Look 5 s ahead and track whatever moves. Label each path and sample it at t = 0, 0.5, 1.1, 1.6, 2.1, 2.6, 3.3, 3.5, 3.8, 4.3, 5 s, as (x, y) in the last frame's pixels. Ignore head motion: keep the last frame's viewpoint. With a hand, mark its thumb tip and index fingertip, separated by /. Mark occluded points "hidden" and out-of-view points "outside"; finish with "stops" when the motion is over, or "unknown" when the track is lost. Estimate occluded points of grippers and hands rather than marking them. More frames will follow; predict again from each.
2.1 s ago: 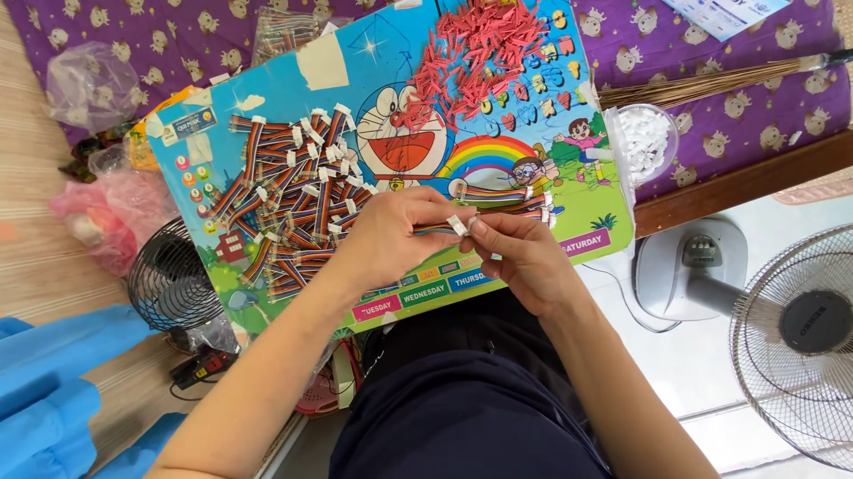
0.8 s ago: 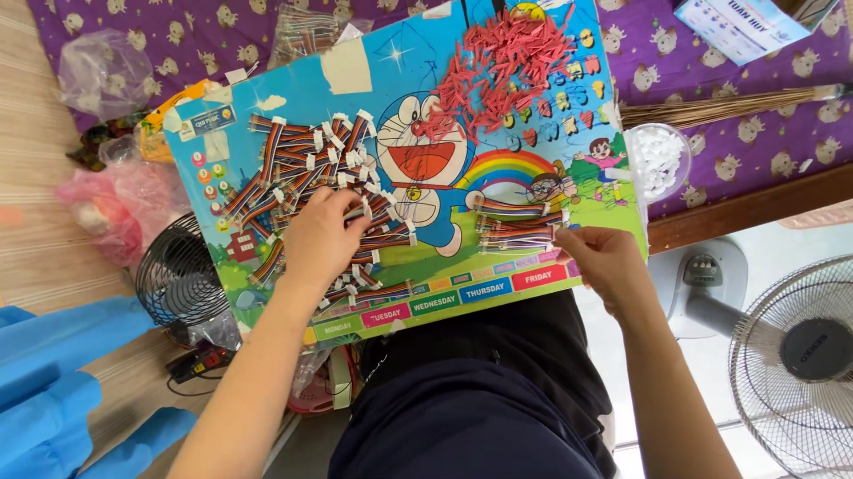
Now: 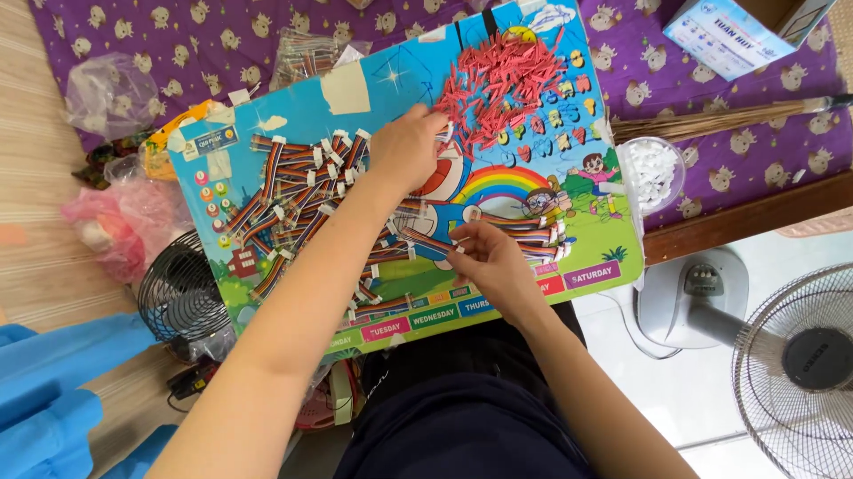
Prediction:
ribbon cable with white connector: hidden hidden (455, 227) (435, 268) (425, 277) (423, 276) (364, 214) (384, 224) (420, 241) (426, 244) (435, 247)
ribbon cable with white connector: (429, 242) (431, 267) (456, 250) (446, 272) (430, 282) (436, 270) (493, 266) (513, 258) hidden hidden hidden
ribbon cable with white connector: hidden hidden hidden (400, 216) (400, 216) (400, 216) (400, 216) (400, 209) (462, 264) (449, 285) (454, 281)
left hand: (436, 149)/(443, 134) (437, 182)/(436, 174) (468, 227)/(487, 219) (456, 278)/(459, 256) (452, 282)/(462, 262) (446, 278)/(463, 257) (398, 227)/(394, 206) (379, 215)/(379, 201) (437, 254)/(451, 241) (423, 180)/(417, 174) (455, 251)/(471, 242)
right hand: (446, 256)/(447, 240) (459, 261)/(454, 251) (482, 226)/(464, 230) (459, 272)/(449, 263) (461, 270)/(450, 273) (461, 274)/(453, 266) (524, 259)/(523, 264) (550, 242)/(554, 262) (488, 232)/(471, 232) (471, 255)/(470, 247) (475, 244)/(462, 245)

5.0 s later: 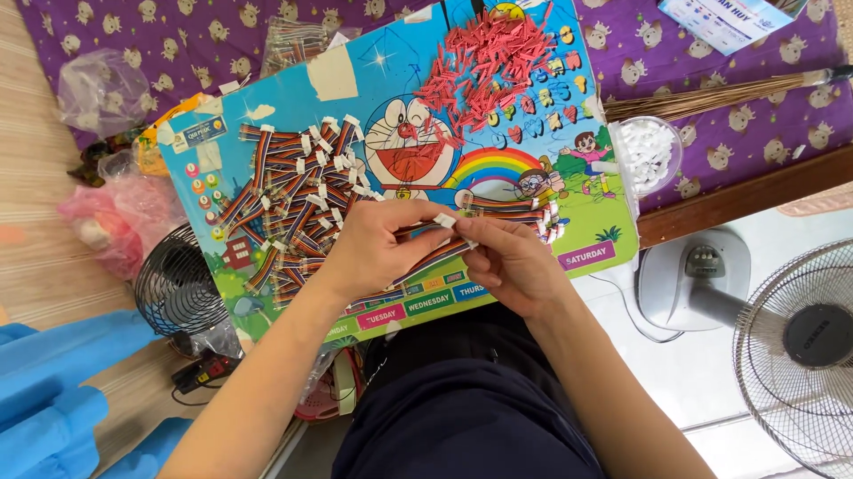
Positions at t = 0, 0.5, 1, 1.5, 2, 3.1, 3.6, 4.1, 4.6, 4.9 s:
ribbon cable with white connector: (421, 228) (419, 233) (425, 246) (417, 248) (431, 249) hidden (425, 183) (414, 204) (413, 240) (418, 249)
ribbon cable with white connector: hidden hidden hidden hidden hidden (421, 222) (435, 194) (425, 239) (421, 247) (427, 254)
left hand: (442, 231)/(458, 220) (447, 253)/(451, 232) (441, 246)/(456, 231) (437, 245)/(455, 229) (456, 257)/(467, 233) (416, 170)/(407, 165) (446, 197)/(433, 187) (436, 210)/(443, 211) (438, 252)/(439, 231) (443, 258)/(446, 239)
right hand: (464, 224)/(451, 227) (457, 234)/(455, 229) (456, 239)/(452, 236) (464, 242)/(455, 235) (460, 253)/(452, 237) (439, 231)/(439, 204) (447, 197)/(441, 199) (442, 222)/(436, 225) (449, 248)/(451, 218) (453, 248)/(443, 250)

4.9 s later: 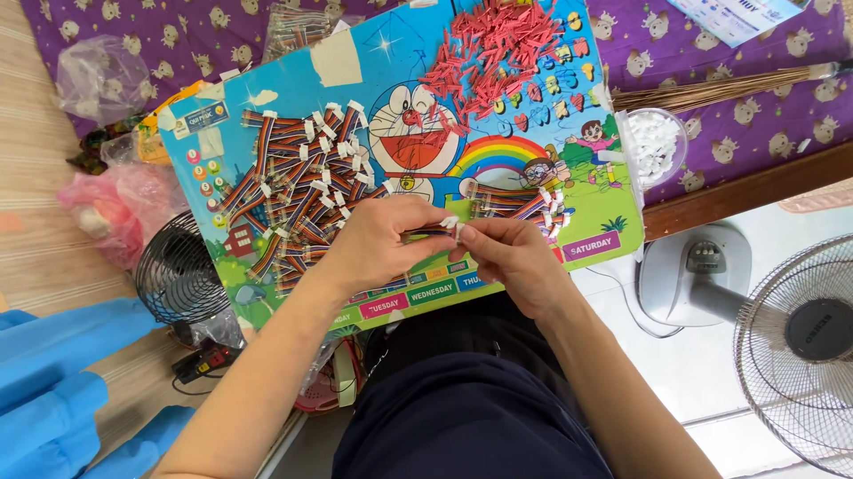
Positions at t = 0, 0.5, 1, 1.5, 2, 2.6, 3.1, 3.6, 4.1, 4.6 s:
ribbon cable with white connector: (428, 232) (426, 239) (432, 239) (443, 236) (365, 197) (400, 186) (438, 174) (437, 206) (436, 220) (436, 231)
ribbon cable with white connector: (437, 237) (459, 231) (446, 236) (475, 235) (512, 197) (508, 186) hidden hidden hidden hidden
ribbon cable with white connector: hidden hidden hidden hidden hidden (433, 223) (454, 204) (446, 214) (449, 226) (450, 228)
left hand: (454, 240)/(457, 221) (445, 233)/(460, 212) (453, 242)/(468, 218) (462, 239)/(463, 220) (373, 202)/(373, 189) (416, 139)/(421, 129) (451, 183)/(460, 172) (456, 210)/(468, 199) (464, 226)/(474, 203) (462, 234)/(470, 211)
right hand: (463, 231)/(452, 234) (480, 229)/(470, 223) (468, 237)/(458, 231) (495, 234)/(486, 232) (542, 193)/(544, 194) (454, 199)/(451, 195) (458, 177)/(454, 177) (467, 208)/(462, 205) (476, 214)/(465, 214) (466, 230)/(457, 223)

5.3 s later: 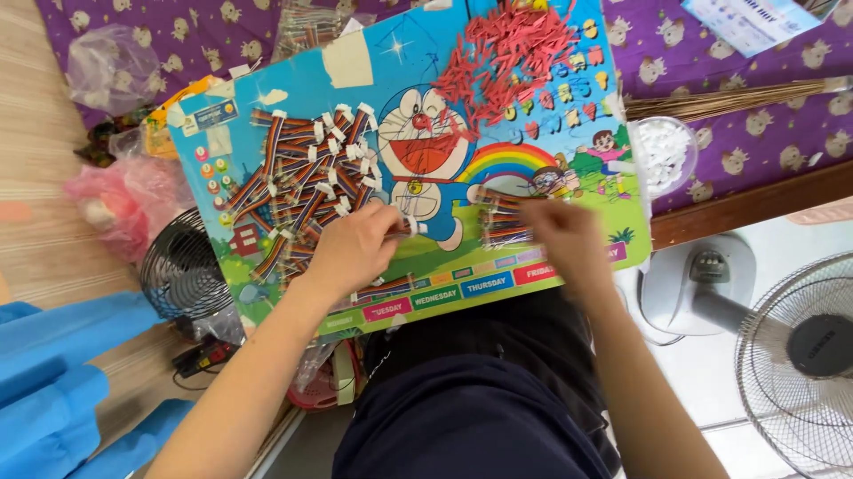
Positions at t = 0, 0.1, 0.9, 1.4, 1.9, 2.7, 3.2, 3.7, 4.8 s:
ribbon cable with white connector: hidden hidden (444, 148) (435, 189) (432, 221) (429, 233) (372, 234) hidden (425, 211)
ribbon cable with white connector: (397, 232) (428, 239) (442, 193) (447, 200) (442, 223) (442, 231) (517, 214) (521, 191) (521, 191)
left hand: (402, 239)/(403, 237) (421, 244)/(425, 239) (453, 156)/(450, 148) (449, 207)/(459, 189) (460, 229)/(467, 212) (452, 240)/(467, 217) (387, 245)/(384, 233) (429, 246)/(431, 243) (452, 220)/(453, 207)
right hand: (522, 208)/(519, 214) (467, 222)/(463, 222) (464, 195)/(463, 189) (461, 211)/(459, 188) (467, 218)/(455, 218) (463, 237)/(453, 223) (548, 215)/(542, 220) (448, 239)/(445, 233) (461, 208)/(454, 213)

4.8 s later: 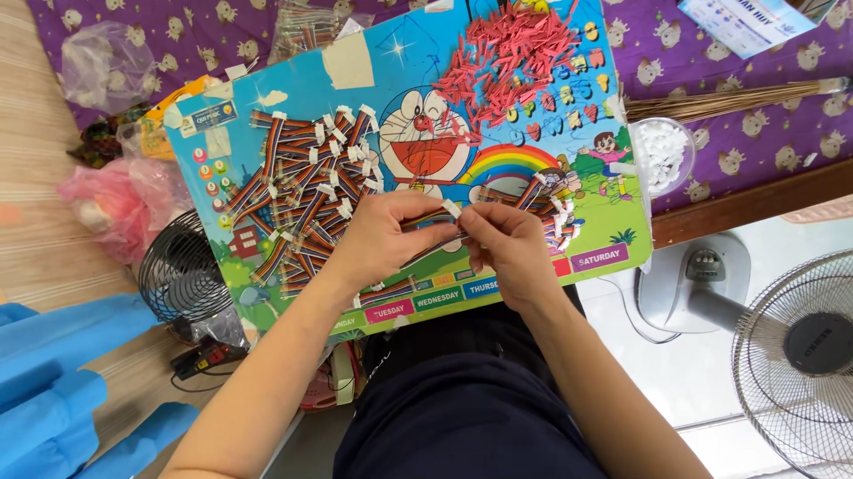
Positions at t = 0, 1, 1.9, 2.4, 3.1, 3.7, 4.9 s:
ribbon cable with white connector: (428, 218) (423, 221) (425, 244) (438, 245) hidden hidden (435, 228)
ribbon cable with white connector: (429, 249) (441, 248) (453, 242) (451, 243) hidden hidden hidden
ribbon cable with white connector: hidden hidden hidden hidden (408, 222) (432, 231) (439, 233)
left hand: (456, 227)/(456, 213) (453, 235)/(457, 214) (448, 246)/(463, 230) (462, 256)/(470, 232) (401, 234)/(404, 228) (426, 188)/(416, 185) (458, 237)/(464, 212)
right hand: (463, 214)/(456, 218) (462, 228)/(453, 227) (472, 245)/(466, 233) (471, 258)/(461, 249) (508, 213)/(502, 212) (449, 228)/(446, 219) (466, 227)/(456, 224)

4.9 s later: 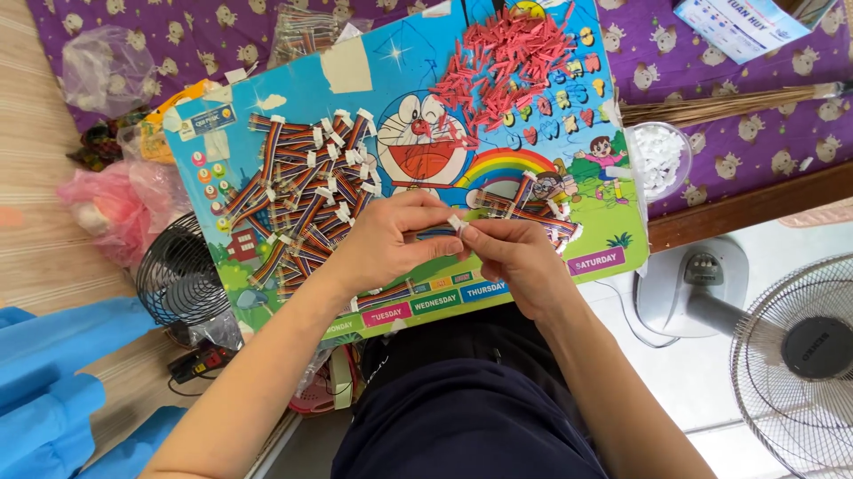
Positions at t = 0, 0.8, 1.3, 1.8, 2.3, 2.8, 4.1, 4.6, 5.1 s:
ribbon cable with white connector: (433, 230) (434, 237) (435, 236) (436, 235) (438, 234) (420, 242) (423, 243) (299, 200) (326, 198)
ribbon cable with white connector: (437, 236) (447, 234) (538, 187) (528, 179) (528, 179) (528, 179) (528, 179) hidden hidden
ribbon cable with white connector: hidden hidden (400, 225) (436, 237) (444, 261) (426, 248) (436, 241) (526, 184) (526, 184)
left hand: (457, 239)/(462, 215) (457, 235)/(461, 219) (406, 239)/(405, 228) (441, 162)/(441, 152) (453, 232)/(466, 223) (445, 256)/(449, 235) (443, 243)/(445, 222) (318, 201)/(305, 192) (346, 213)/(333, 193)
right hand: (464, 230)/(455, 227) (464, 235)/(458, 226) (573, 191)/(580, 187) (464, 225)/(458, 211) (464, 223)/(453, 229) (458, 245)/(459, 219) (463, 243)/(456, 246) (582, 188)/(580, 223) (417, 224)/(409, 216)

